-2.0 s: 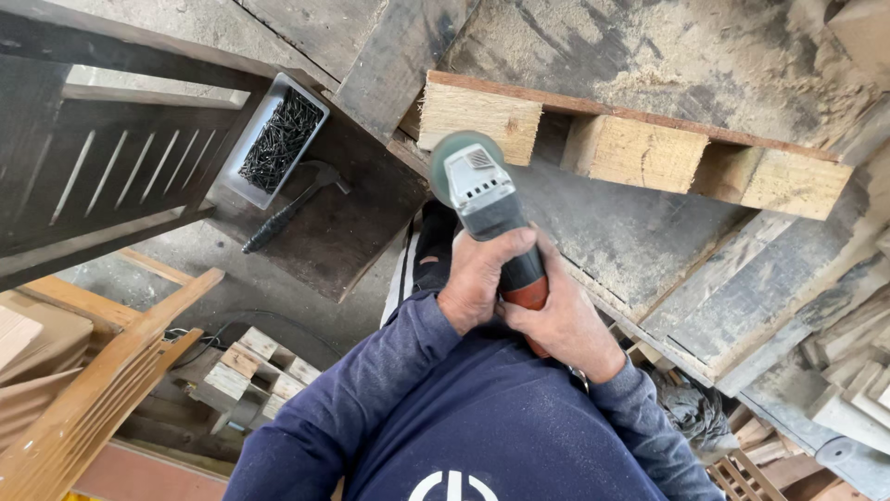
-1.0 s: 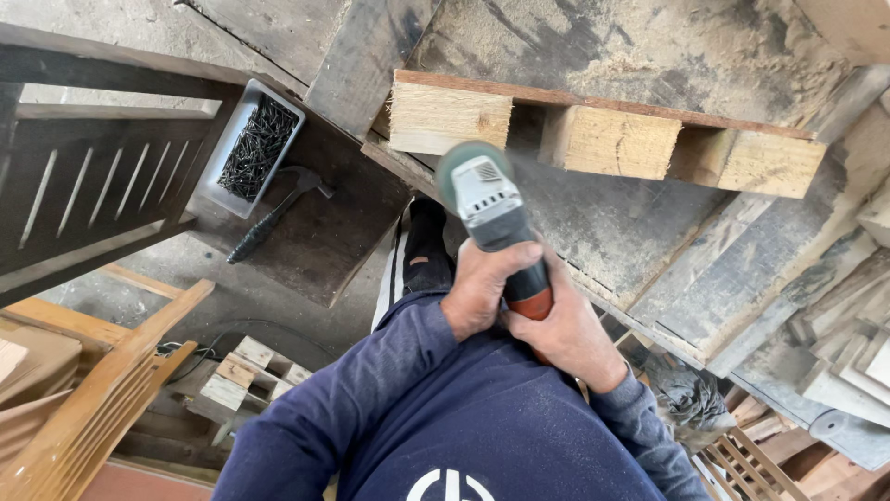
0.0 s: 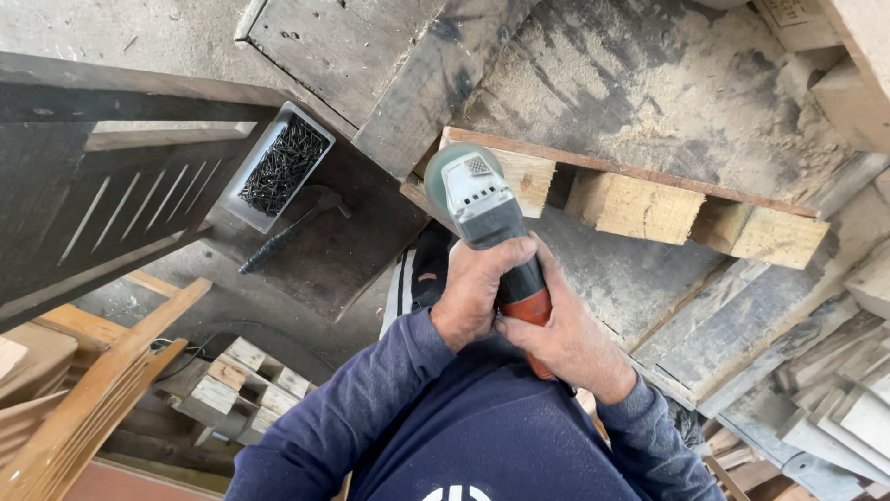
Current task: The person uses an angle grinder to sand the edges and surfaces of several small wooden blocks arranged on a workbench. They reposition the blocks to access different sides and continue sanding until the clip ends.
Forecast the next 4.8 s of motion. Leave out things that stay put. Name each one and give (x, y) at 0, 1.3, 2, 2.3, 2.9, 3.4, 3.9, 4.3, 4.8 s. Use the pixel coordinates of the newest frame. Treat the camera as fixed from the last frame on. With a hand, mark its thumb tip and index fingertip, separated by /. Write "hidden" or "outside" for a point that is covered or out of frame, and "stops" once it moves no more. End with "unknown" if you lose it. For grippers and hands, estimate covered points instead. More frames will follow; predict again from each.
angle grinder with grey head and orange-black body: (494, 228) (521, 236) (549, 238) (550, 245) (530, 259) (535, 232) (534, 249) (519, 238) (513, 243)
left hand: (523, 255)/(524, 246) (552, 262)/(549, 246) (578, 274)/(578, 268) (582, 273)/(577, 263) (561, 268)/(561, 257) (561, 271)/(562, 263) (560, 270)/(560, 257) (546, 269)/(543, 252) (541, 263)/(540, 248)
right hand: (504, 332)/(535, 245) (515, 330)/(547, 262) (536, 341)/(561, 287) (535, 336)/(564, 280) (524, 334)/(554, 263) (522, 335)/(557, 267) (523, 334)/(560, 273) (511, 328)/(557, 247) (513, 331)/(551, 247)

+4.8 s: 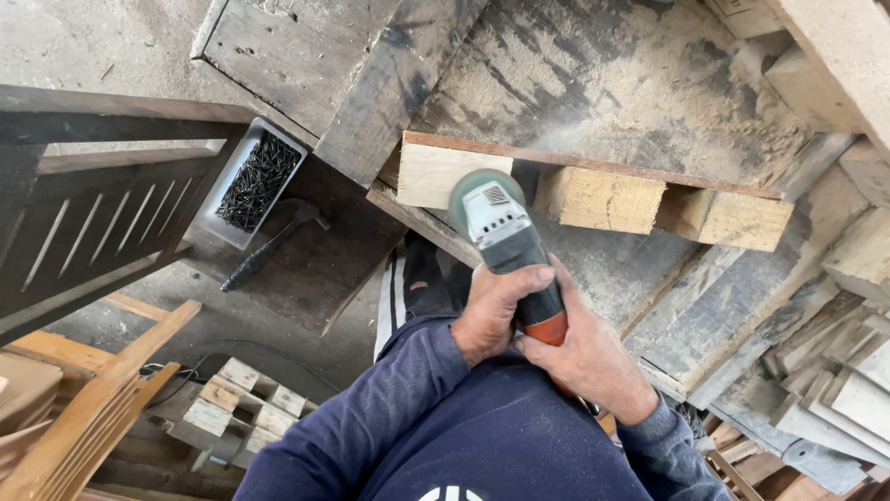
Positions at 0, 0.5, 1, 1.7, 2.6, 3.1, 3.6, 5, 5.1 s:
angle grinder with grey head and orange-black body: (513, 252) (566, 259) (537, 226) (488, 223) (553, 282) (556, 256) (535, 274) (584, 276) (584, 249)
left hand: (542, 271)/(540, 255) (597, 287)/(593, 272) (573, 253)/(568, 241) (520, 247)/(523, 240) (587, 292)/(581, 278) (592, 285)/(585, 273) (574, 297)/(567, 281) (621, 286)/(612, 270) (617, 280)/(612, 274)
right hand: (519, 341)/(550, 254) (558, 347)/(603, 273) (544, 327)/(566, 251) (512, 326)/(529, 236) (554, 362)/(578, 284) (561, 359)/(579, 298) (541, 366)/(563, 290) (578, 354)/(608, 286) (579, 346)/(601, 293)

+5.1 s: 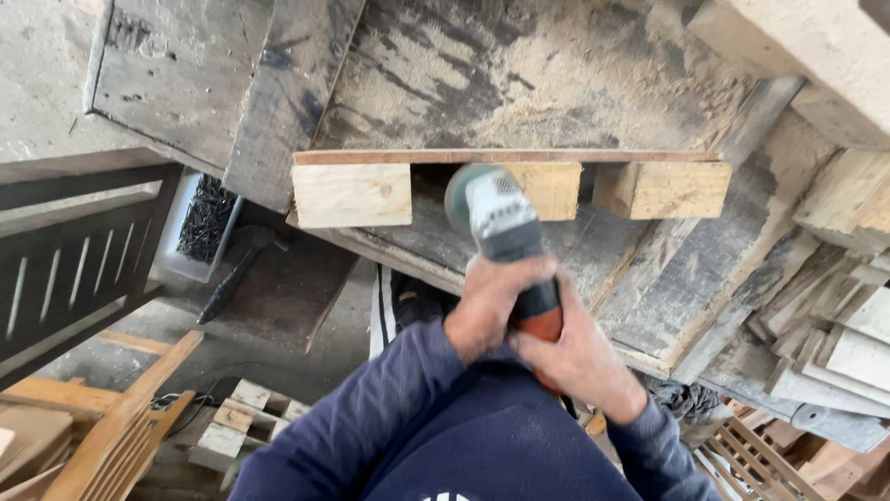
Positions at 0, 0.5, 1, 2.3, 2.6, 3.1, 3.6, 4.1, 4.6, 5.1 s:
angle grinder with grey head and orange-black body: (512, 245) (523, 255) (523, 269) (510, 273) (518, 278) (557, 280) (618, 268) (526, 266) (533, 277) (528, 270)
left hand: (546, 273)/(545, 267) (554, 286)/(551, 269) (556, 284)/(552, 266) (540, 298)/(535, 279) (549, 301)/(543, 281) (590, 307)/(581, 286) (646, 302)/(639, 290) (557, 292)/(549, 277) (564, 300)/(561, 284) (561, 295)/(554, 277)
right hand: (516, 347)/(540, 286) (518, 353)/(543, 285) (520, 356)/(550, 276) (517, 365)/(547, 274) (522, 362)/(557, 281) (552, 365)/(589, 286) (590, 356)/(623, 305) (525, 355)/(561, 273) (533, 363)/(570, 282) (531, 357)/(571, 275)

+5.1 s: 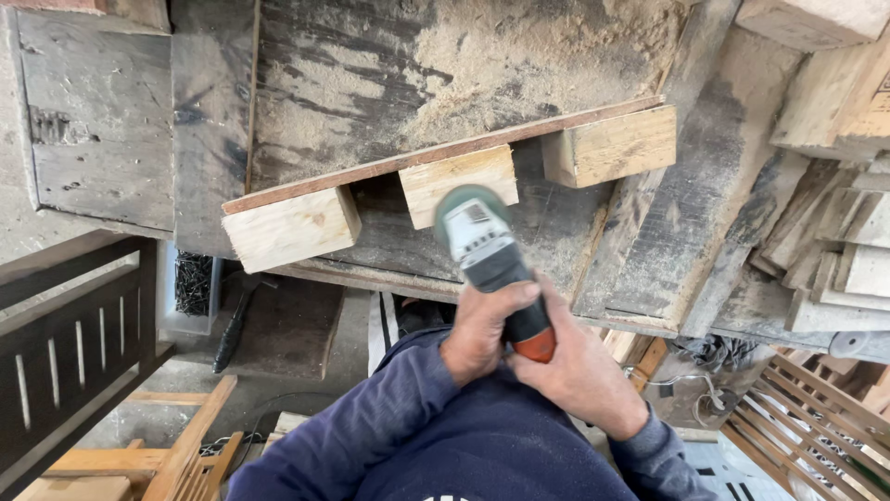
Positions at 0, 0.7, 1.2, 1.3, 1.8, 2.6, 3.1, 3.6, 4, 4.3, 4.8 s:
angle grinder with grey head and orange-black body: (496, 269) (518, 224) (519, 225) (548, 219) (542, 220) (543, 254) (511, 227) (488, 251) (518, 254) (525, 285) (459, 262)
left hand: (531, 290)/(526, 269) (553, 247)/(547, 232) (555, 248)/(549, 234) (581, 241)/(577, 229) (583, 251)/(577, 242) (579, 261)/(570, 246) (545, 258)/(542, 251) (522, 262)/(520, 249) (555, 277)/(547, 262) (559, 307)/(548, 285) (484, 268)/(483, 257)
right hand: (516, 357)/(544, 262) (534, 321)/(561, 238) (527, 317)/(559, 238) (548, 309)/(587, 224) (545, 321)/(564, 267) (544, 337)/(565, 273) (524, 329)/(538, 274) (504, 340)/(526, 249) (530, 352)/(551, 277) (540, 382)/(562, 282) (498, 355)/(495, 261)

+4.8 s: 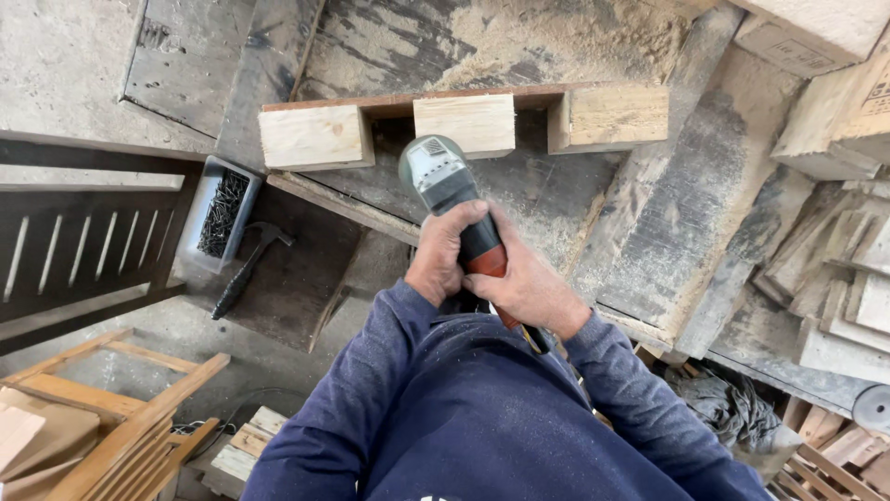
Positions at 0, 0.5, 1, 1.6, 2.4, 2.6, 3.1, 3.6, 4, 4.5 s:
angle grinder with grey head and orange-black body: (453, 196) (556, 222) (606, 211) (639, 203) (629, 227) (652, 230) (690, 234) (638, 229) (670, 230) (691, 222)
left hand: (476, 208)/(479, 207) (581, 244)/(578, 236) (629, 238)/(625, 240) (667, 230)/(660, 221) (661, 246)/(652, 239) (688, 249)/(676, 238) (726, 258)/(718, 251) (677, 250)/(664, 237) (705, 252)/(695, 243) (727, 252)/(718, 242)
right hand: (472, 283)/(486, 199) (540, 307)/(593, 249) (573, 286)/(623, 243) (624, 273)/(671, 211) (623, 303)/(661, 235) (642, 303)/(693, 243) (678, 308)/(725, 251) (635, 309)/(677, 239) (663, 305)/(705, 247) (681, 300)/(724, 249)

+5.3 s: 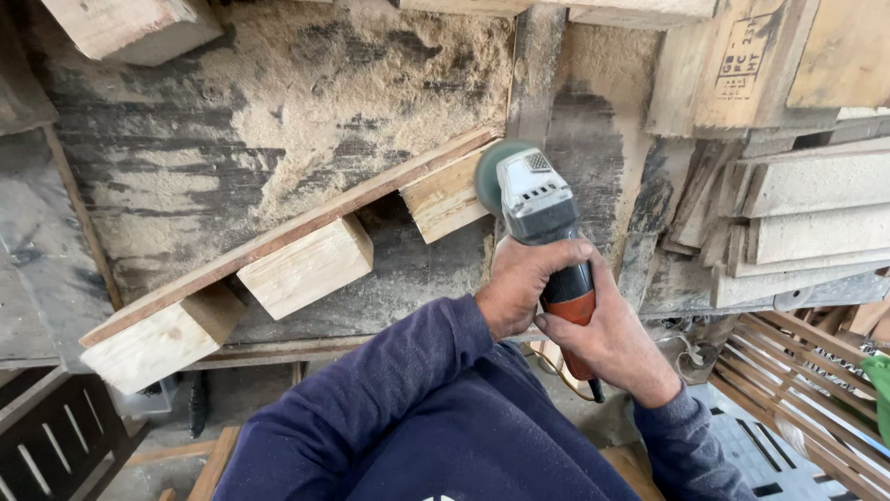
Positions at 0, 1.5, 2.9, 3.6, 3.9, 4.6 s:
angle grinder with grey head and orange-black body: (544, 227) (547, 245) (527, 223) (529, 234) (532, 243) (504, 270)
left hand: (580, 263)/(576, 251) (581, 270)/(578, 259) (563, 257)/(558, 243) (567, 266)/(561, 253) (561, 285)/(558, 272) (540, 295)/(536, 272)
right hand: (549, 330)/(577, 270) (546, 341)/(574, 276) (533, 330)/(567, 263) (537, 344)/(549, 280) (541, 354)/(556, 278) (524, 367)/(549, 263)

